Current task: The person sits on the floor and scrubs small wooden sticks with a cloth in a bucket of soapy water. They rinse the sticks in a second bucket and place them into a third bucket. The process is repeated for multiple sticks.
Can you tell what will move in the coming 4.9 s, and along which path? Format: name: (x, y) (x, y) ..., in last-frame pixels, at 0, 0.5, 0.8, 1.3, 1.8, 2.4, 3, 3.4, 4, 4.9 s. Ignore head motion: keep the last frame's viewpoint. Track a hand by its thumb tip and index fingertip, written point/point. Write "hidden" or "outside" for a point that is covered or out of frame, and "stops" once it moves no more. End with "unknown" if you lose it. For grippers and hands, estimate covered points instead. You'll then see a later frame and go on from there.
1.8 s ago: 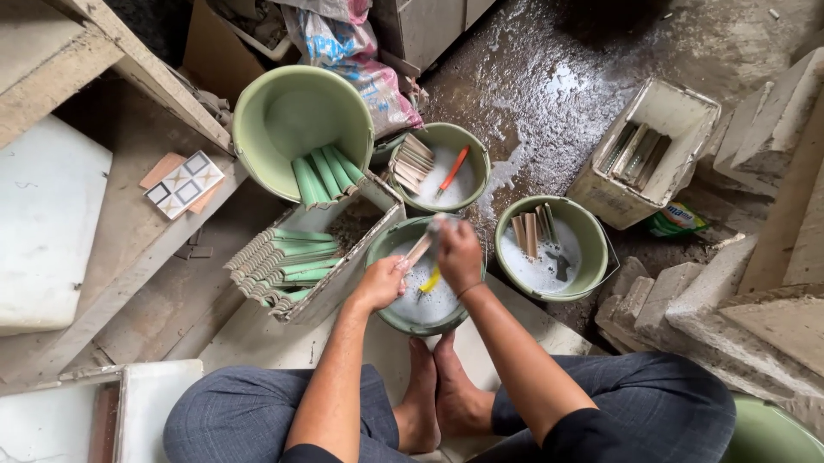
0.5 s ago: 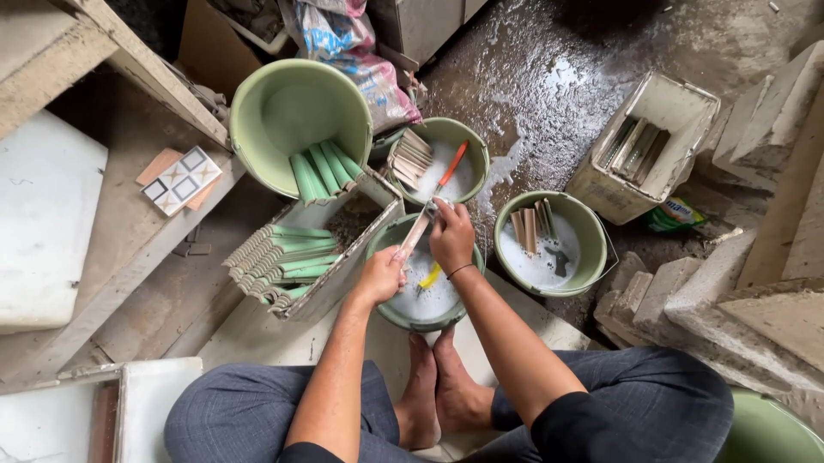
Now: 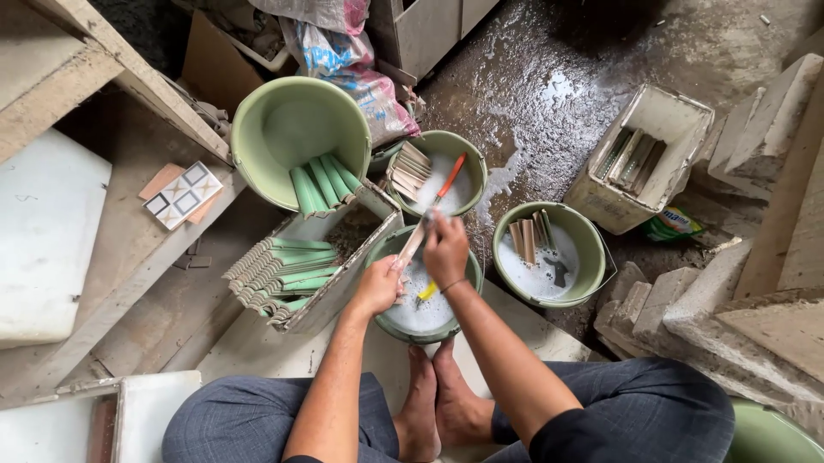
green and tan trim stick: (411, 246) (408, 237) (409, 245) (408, 232) (407, 248) (409, 251) (423, 253) (421, 256) (425, 258) (427, 262)
gray soapy cloth: (430, 223) (409, 255) (427, 228) (407, 254) (420, 236) (426, 225) (443, 233) (437, 243) (449, 249) (442, 253)
left hand: (401, 263)/(410, 268) (392, 256)/(406, 263) (395, 258)/(408, 263) (391, 249)/(405, 273) (398, 252)/(404, 277) (401, 253)/(405, 278) (424, 252)/(433, 258) (424, 247)/(433, 263) (425, 248)/(431, 269) (419, 258)/(429, 273)
right hand: (431, 227)/(427, 216) (405, 264)/(399, 259) (429, 234)/(423, 231) (413, 263)/(402, 258) (422, 242)/(416, 238) (431, 231)/(423, 228) (434, 239)/(437, 228) (430, 258)/(425, 235) (438, 258)/(437, 245) (430, 265)/(428, 248)

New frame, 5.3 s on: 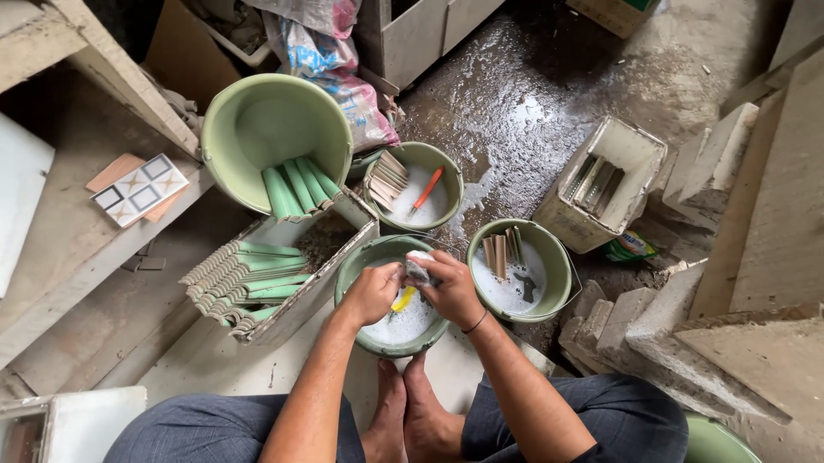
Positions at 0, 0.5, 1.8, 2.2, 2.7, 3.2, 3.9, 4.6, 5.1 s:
green and tan trim stick: (400, 278) (395, 278) (396, 257) (356, 262) (368, 286) (400, 269) stops
gray soapy cloth: (418, 268) (415, 274) (423, 268) (406, 282) (416, 276) (439, 255) (428, 273) (441, 255) (423, 268)
left hand: (399, 272)/(405, 288) (390, 276)/(400, 289) (392, 250)/(402, 268) (316, 240)/(325, 231) (408, 270)/(406, 261) (407, 260)/(412, 263) (406, 267)/(412, 281) (403, 263)/(405, 271) (407, 268)/(413, 275)
right hand: (406, 278)/(407, 259) (406, 282)/(407, 269) (408, 271)/(413, 264) (393, 293)/(397, 278) (419, 289)/(414, 275) (439, 255)/(436, 238) (417, 279)/(421, 268) (442, 258)/(433, 235) (411, 278)/(415, 257)

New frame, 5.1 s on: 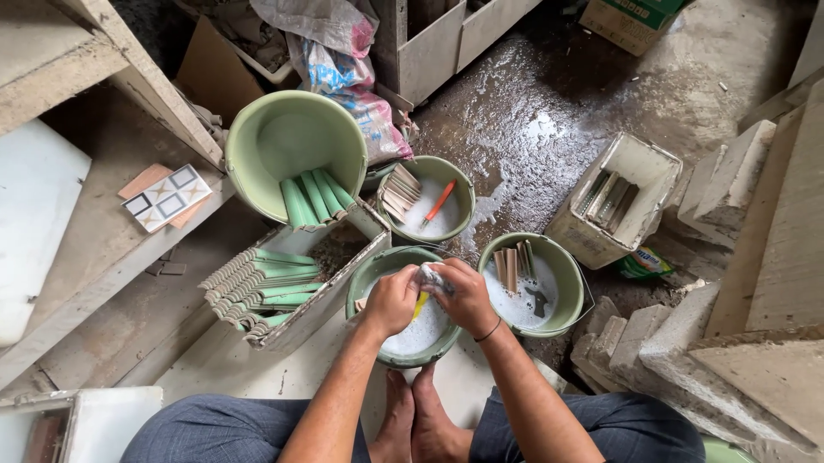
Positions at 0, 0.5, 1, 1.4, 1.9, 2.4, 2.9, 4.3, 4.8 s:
green and tan trim stick: (412, 280) (414, 280) (383, 298) (384, 302) (413, 277) (419, 276) (410, 264) (391, 263) (386, 266)
gray soapy cloth: (434, 278) (433, 275) (438, 273) (437, 280) (444, 275) (444, 279) (453, 270) (409, 277) (416, 289)
left hand: (417, 278)/(424, 285) (417, 277)/(423, 285) (417, 278)/(420, 288) (416, 276)/(420, 285) (414, 271)/(420, 270) (418, 274)/(423, 281) (408, 259)/(420, 266) (375, 247)/(376, 232) (360, 245)/(366, 229)
right hand: (421, 287)/(426, 267) (421, 285)/(426, 263) (427, 283)/(435, 264) (431, 281)/(438, 270) (434, 276)/(440, 266) (434, 279)/(442, 273) (442, 267)/(452, 266) (403, 281)/(404, 269) (411, 292)/(411, 280)

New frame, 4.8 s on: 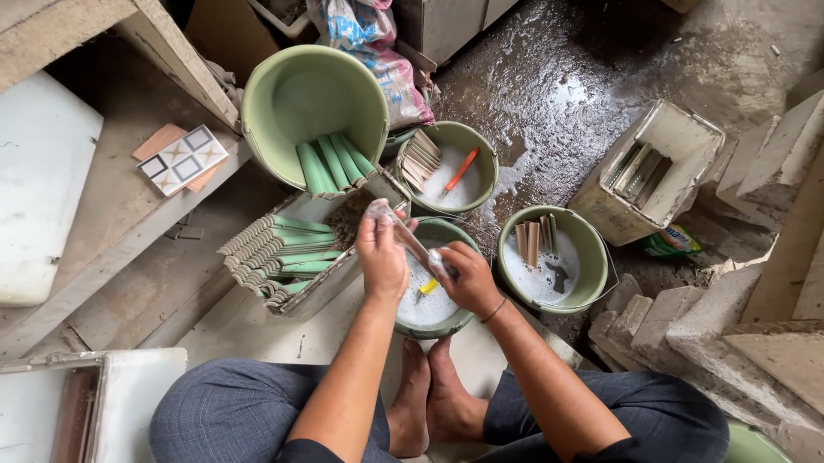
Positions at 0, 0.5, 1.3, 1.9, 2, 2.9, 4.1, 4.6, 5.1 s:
green and tan trim stick: (408, 238) (402, 238) (388, 220) (417, 229) (408, 226) (389, 238) (547, 246) (543, 253) (539, 258)
gray soapy cloth: (438, 262) (444, 267) (463, 247) (435, 242) (431, 264) (438, 256) (435, 263) stops
left hand: (382, 215)/(388, 199) (372, 214)/(373, 197) (401, 215)/(401, 198) (404, 221)/(419, 219) (395, 215)/(412, 212) (377, 209)/(400, 197) (445, 273)/(445, 260) stops
right hand: (432, 264)/(433, 252) (437, 269)/(438, 257) (462, 245)/(458, 239) (425, 241)/(430, 236) (419, 265)/(425, 258) (432, 260)/(437, 248) (556, 221)/(555, 217) (562, 265)/(563, 267) (549, 237)/(545, 242)

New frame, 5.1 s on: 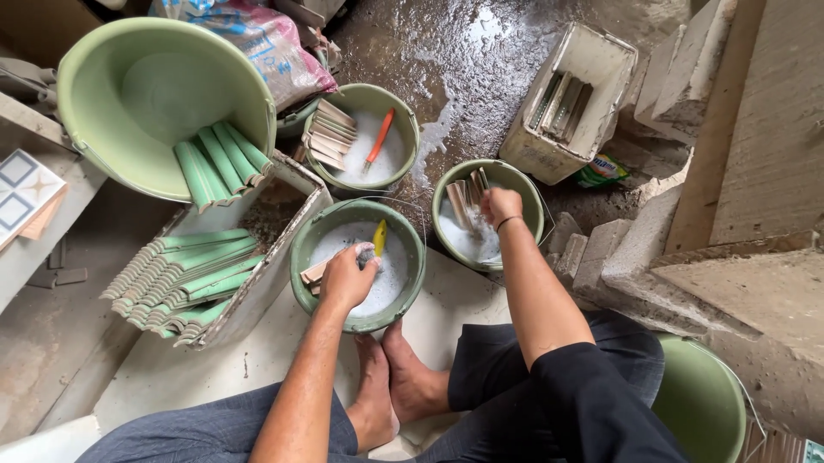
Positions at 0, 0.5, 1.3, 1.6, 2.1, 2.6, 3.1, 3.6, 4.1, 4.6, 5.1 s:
green and tan trim stick: (479, 216) (462, 207) hidden hidden hidden hidden hidden hidden hidden hidden hidden
gray soapy cloth: (366, 255) (368, 255) (359, 255) (359, 260) (363, 255) (377, 246) (362, 253) (364, 244) (372, 237) (369, 237) (362, 215)
tan trim stick: hidden hidden hidden hidden (330, 267) (333, 264) (341, 250) (353, 268) (346, 245) (362, 230) (355, 239)
left hand: (376, 259)/(372, 248) (378, 259)/(374, 248) (364, 256)/(360, 245) (328, 261)/(325, 252) (323, 268)/(325, 271) (323, 267)/(323, 270) (351, 248)/(350, 230) (341, 234)/(339, 222) (357, 236)/(346, 216) (354, 257)/(360, 244) (348, 254)/(352, 254)
right hand: (485, 193)/(482, 198) (477, 183)/(469, 190) (487, 203)/(493, 202) (388, 213)/(384, 202) (368, 257)/(362, 241) (389, 249)/(383, 230) (375, 260)/(366, 239) (366, 250)/(380, 235) (367, 240)/(366, 222) (363, 230)/(366, 226) (357, 198)/(358, 202)

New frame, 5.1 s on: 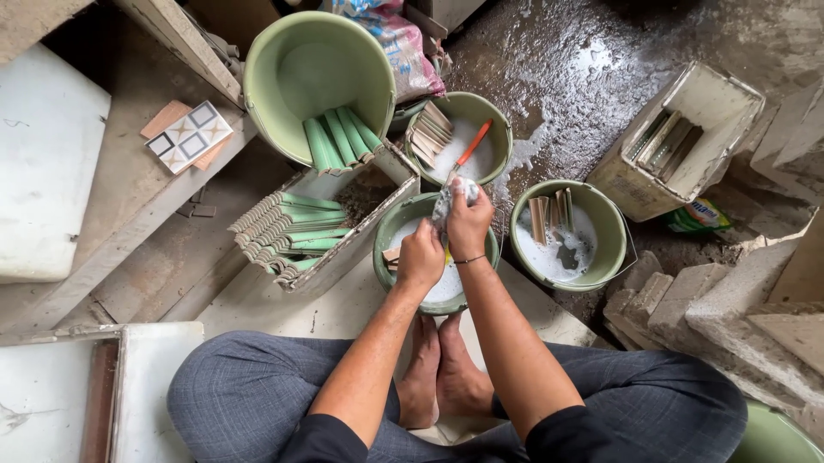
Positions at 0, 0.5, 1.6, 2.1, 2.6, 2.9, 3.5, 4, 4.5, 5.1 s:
gray soapy cloth: (456, 198) (464, 220) (466, 212) (462, 210) (452, 209) (471, 187) (454, 204) (453, 206) (470, 190) (451, 207)
tan trim stick: (442, 221) (431, 199) (432, 200) (452, 214) (446, 204) (454, 214) (446, 199) (445, 202) (453, 216) (446, 196)
left hand: (433, 232)/(436, 234) (435, 217)/(433, 214) (429, 219)/(433, 213) (443, 237)/(449, 219) (436, 237)/(438, 224) (446, 239)/(447, 233) (438, 231)/(442, 221) (435, 236)/(441, 228) (444, 239)/(447, 235) (434, 230)/(439, 219)
right hand: (453, 183)/(452, 188) (465, 219)/(469, 195) (455, 217)/(466, 217) (459, 211)/(464, 205) (453, 195)/(458, 192) (479, 176)/(480, 174) (454, 194)/(459, 191) (453, 194)/(457, 194) (473, 180)/(476, 180) (448, 197)/(454, 196)

